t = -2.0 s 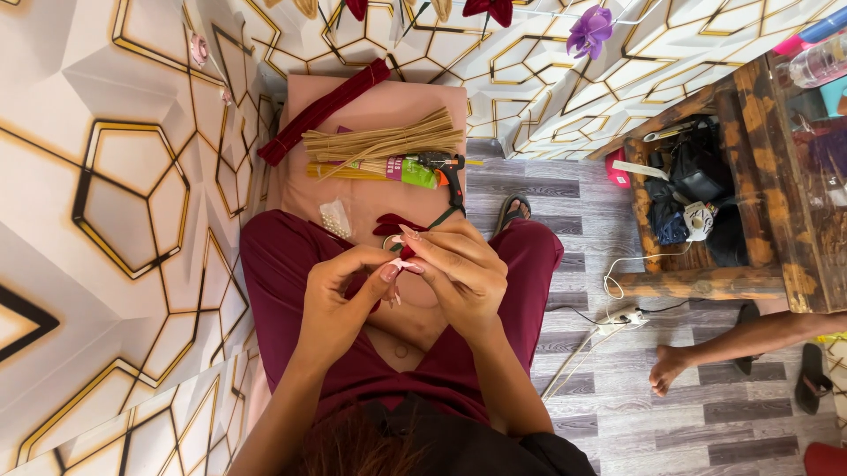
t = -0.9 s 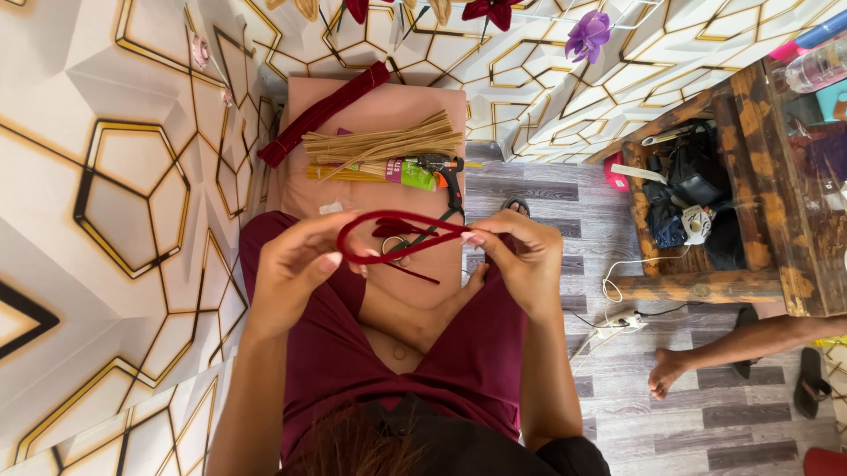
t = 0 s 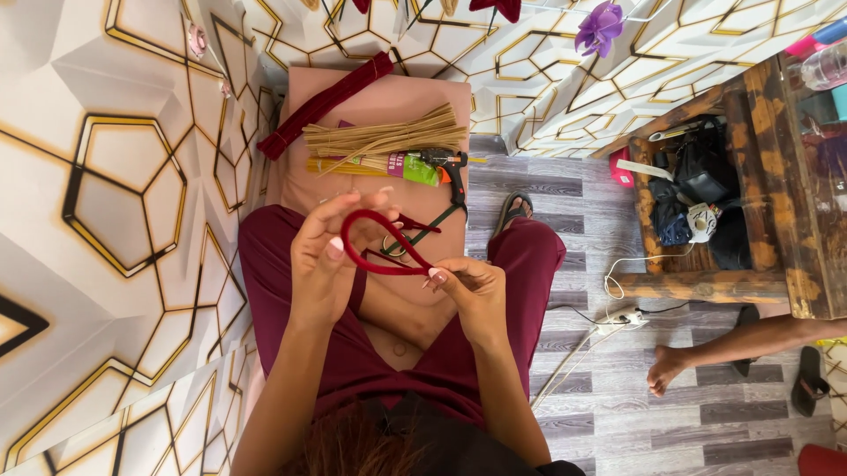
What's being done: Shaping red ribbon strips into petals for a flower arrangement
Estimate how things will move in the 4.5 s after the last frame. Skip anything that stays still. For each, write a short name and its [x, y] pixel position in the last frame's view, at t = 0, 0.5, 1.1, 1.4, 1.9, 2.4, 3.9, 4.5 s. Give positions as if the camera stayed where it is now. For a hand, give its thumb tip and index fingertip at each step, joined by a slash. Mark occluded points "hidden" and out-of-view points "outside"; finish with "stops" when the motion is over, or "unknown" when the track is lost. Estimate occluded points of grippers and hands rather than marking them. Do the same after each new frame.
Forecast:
red pipe cleaner folded into a short petal: [384, 245] [384, 250] [377, 242] [377, 251] [380, 262] [374, 253] [382, 238] [408, 234]
left hand: [335, 245]/[357, 194] [313, 263]/[365, 206] [325, 227]/[337, 198] [327, 225]/[336, 202] [324, 228]/[340, 219] [330, 234]/[346, 218] [365, 220]/[368, 204] [405, 243]/[417, 233]
right hand: [430, 271]/[431, 268] [437, 267]/[436, 264] [432, 273]/[432, 270] [428, 277]/[428, 274] [424, 285]/[423, 288] [425, 278]/[423, 280] [425, 258]/[426, 259] [419, 232]/[419, 222]

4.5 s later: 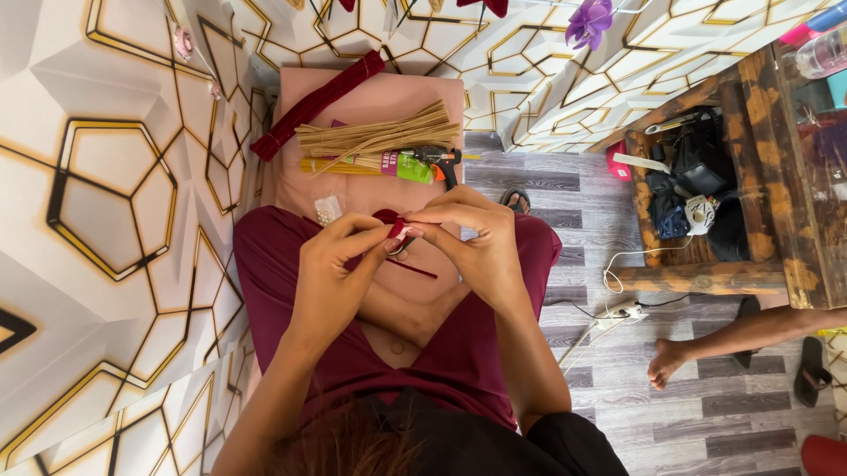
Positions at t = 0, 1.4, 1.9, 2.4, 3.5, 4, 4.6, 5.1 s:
red pipe cleaner folded into a short petal: [397, 230] [414, 260] [419, 285] [429, 251] [394, 241] [386, 244] [379, 242] [376, 249]
left hand: [395, 239]/[406, 229] [396, 261]/[426, 267] [404, 275]/[412, 309] [402, 272]/[406, 233] [370, 239]/[368, 226] [360, 235]/[360, 228] [369, 236]/[365, 223] [364, 240]/[362, 235]
right hand: [408, 228]/[407, 218] [407, 266]/[413, 247] [421, 284]/[424, 281] [463, 254]/[472, 253] [423, 248]/[417, 259] [415, 249]/[409, 258] [411, 250]/[403, 257] [402, 254]/[401, 267]

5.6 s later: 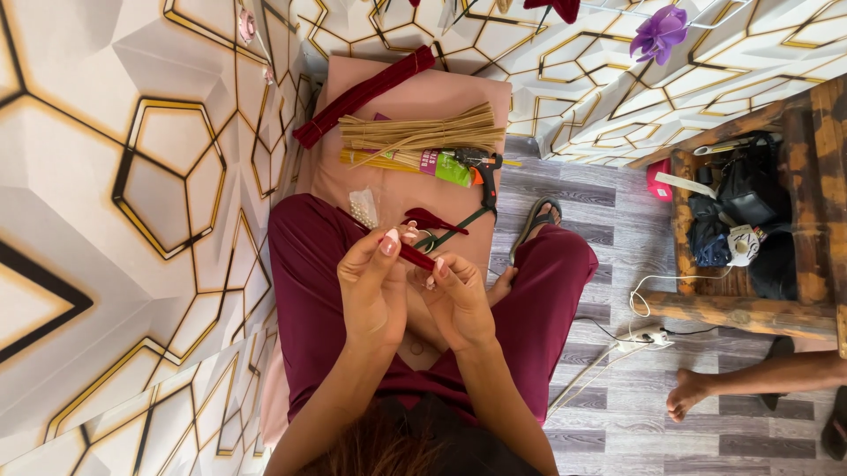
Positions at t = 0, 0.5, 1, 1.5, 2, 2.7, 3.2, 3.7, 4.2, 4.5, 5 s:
red pipe cleaner folded into a short petal: [414, 255] [412, 243] [411, 240] [408, 237] [374, 221] [359, 219] [367, 220] [405, 253] [375, 253] [377, 265] [404, 281]
long red pipe cleaner: [457, 280] [457, 280] [457, 280] [457, 280] [457, 280] [448, 259] [470, 260] hidden hidden hidden [463, 299]
left hand: [398, 241]/[401, 234] [431, 254]/[426, 244] [426, 252]/[418, 246] [418, 245]/[412, 238] [378, 222]/[374, 225] [359, 219]/[360, 222] [365, 221]/[366, 220] [415, 253]/[415, 240] [309, 210]/[327, 181] [317, 202]/[338, 179] [382, 232]/[403, 260]
right hand: [437, 261]/[435, 275] [440, 254]/[434, 268] [423, 268]/[419, 265] [463, 238]/[463, 241] [423, 269]/[424, 256] [420, 252]/[417, 247] [459, 262]/[453, 273] [431, 237]/[424, 236] [436, 250]/[427, 240] [495, 235]/[493, 230] [458, 222]/[468, 193]

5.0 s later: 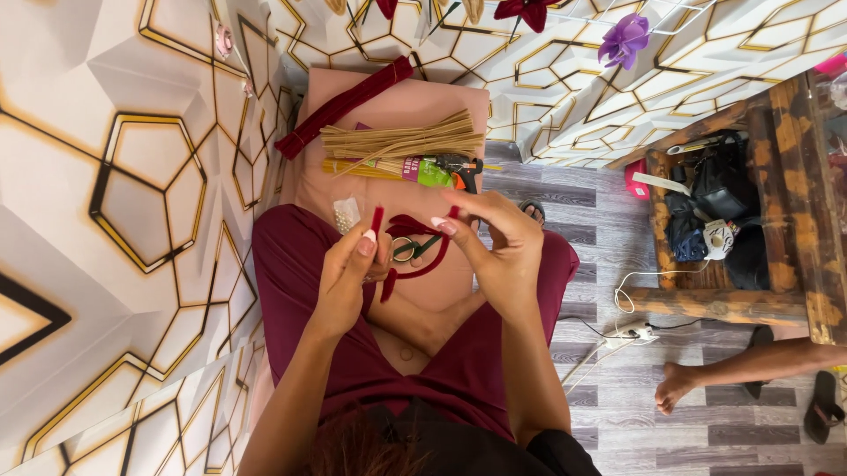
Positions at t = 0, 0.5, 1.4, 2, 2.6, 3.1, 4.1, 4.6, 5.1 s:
long red pipe cleaner: [413, 274] [422, 286] [426, 255] [425, 264] [435, 283] [428, 260] [451, 240] [439, 235] [459, 229]
left hand: [365, 237]/[387, 263] [403, 250]/[412, 283] [411, 264]/[424, 275] [414, 269]/[437, 272] [419, 284]/[445, 289] [428, 274]/[444, 253] [396, 264]/[400, 290] [401, 262]/[402, 257] [409, 262]/[412, 245]
right hand: [438, 223]/[445, 195] [419, 247]/[419, 239] [426, 257]/[420, 235] [433, 261]/[436, 255] [432, 282]/[437, 272] [464, 250]/[466, 255] [522, 198]/[525, 200] [512, 196]/[518, 199] [540, 191]/[544, 196]

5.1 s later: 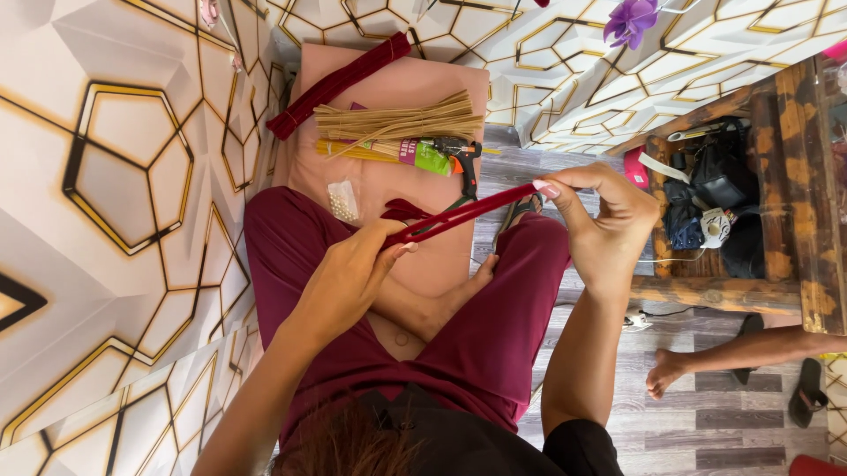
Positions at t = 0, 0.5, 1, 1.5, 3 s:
red pipe cleaner folded into a short petal: hidden hidden hidden [437, 239] [400, 288]
long red pipe cleaner: [462, 214] [473, 227] [485, 207] [501, 215] [506, 315]
left hand: [405, 249]/[409, 231] [398, 261]/[407, 257] [414, 246]/[428, 255] [416, 241]/[433, 250] [407, 276]/[412, 300]
right hand: [543, 177]/[546, 182] [551, 192]/[554, 199] [454, 234]/[464, 190] [462, 219]/[455, 236] [459, 260]/[438, 262]

